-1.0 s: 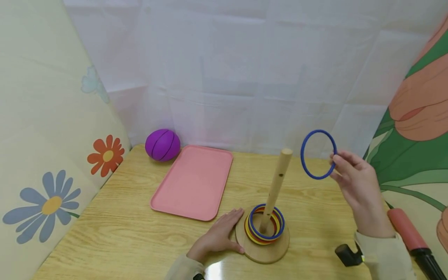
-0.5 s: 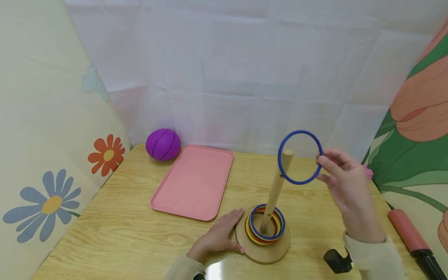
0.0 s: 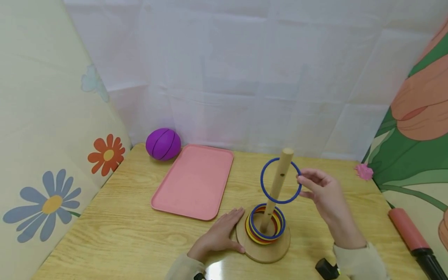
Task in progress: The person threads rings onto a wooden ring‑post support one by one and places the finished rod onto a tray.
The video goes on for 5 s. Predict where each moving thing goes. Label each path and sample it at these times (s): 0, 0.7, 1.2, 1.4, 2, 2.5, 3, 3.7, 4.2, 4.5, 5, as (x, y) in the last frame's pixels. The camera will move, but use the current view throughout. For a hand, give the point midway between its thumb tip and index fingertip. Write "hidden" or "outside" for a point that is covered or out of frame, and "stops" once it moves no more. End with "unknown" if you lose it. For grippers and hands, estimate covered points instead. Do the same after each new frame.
blue plastic ring: (281, 180) (270, 214) (268, 221) stops
right hand: (283, 174) (266, 200) (263, 206) (262, 206) (262, 207) (262, 200) (255, 204) stops

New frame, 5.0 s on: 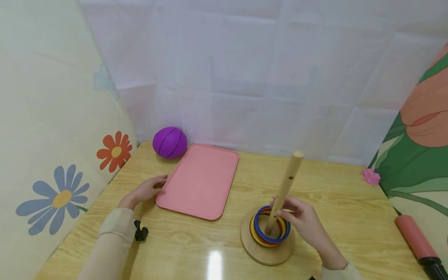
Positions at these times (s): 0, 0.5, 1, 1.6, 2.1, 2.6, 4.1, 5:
blue plastic ring: (272, 224) (272, 224) (272, 224) (283, 219) (287, 217) (279, 216) (268, 212) (269, 213)
wooden ring post with stacked rings: (275, 214) (275, 214) (275, 214) (286, 208) (290, 205) (283, 203) (270, 201) (270, 203)
pink plastic tray: (199, 180) (207, 187) (206, 186) (208, 187) (217, 194) (226, 204) (257, 226) (259, 226)
left hand: (155, 184) (162, 196) (165, 190) (168, 187) (176, 195) (183, 205) (211, 222) (210, 221)
right hand: (259, 203) (259, 203) (259, 202) (272, 196) (275, 192) (269, 190) (254, 188) (254, 190)

